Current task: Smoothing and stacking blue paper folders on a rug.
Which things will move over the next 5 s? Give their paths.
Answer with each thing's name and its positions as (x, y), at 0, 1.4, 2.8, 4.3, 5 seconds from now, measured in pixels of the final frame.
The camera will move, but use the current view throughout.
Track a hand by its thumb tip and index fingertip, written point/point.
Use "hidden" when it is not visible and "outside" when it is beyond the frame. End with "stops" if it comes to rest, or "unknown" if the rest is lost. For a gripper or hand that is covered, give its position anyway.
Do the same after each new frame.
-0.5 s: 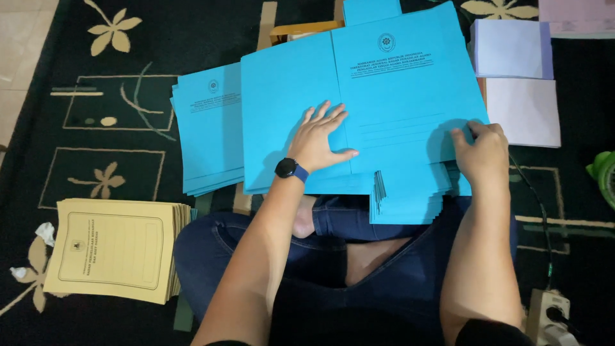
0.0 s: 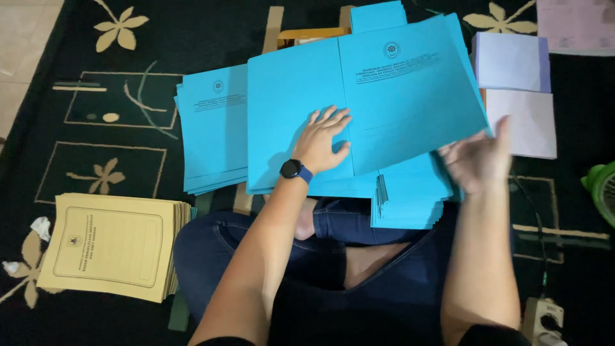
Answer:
blue paper folder with flaps: (411, 94) (343, 107) (352, 110) (349, 119) (342, 115)
left hand: (350, 143)/(352, 117) (331, 115)/(330, 94) (348, 123)/(341, 98) (346, 119)/(337, 93) (345, 117)/(336, 93)
right hand: (508, 117)/(461, 120) (347, 145)/(342, 118) (429, 118)/(445, 95) (424, 83)/(434, 58) (429, 145)/(426, 178)

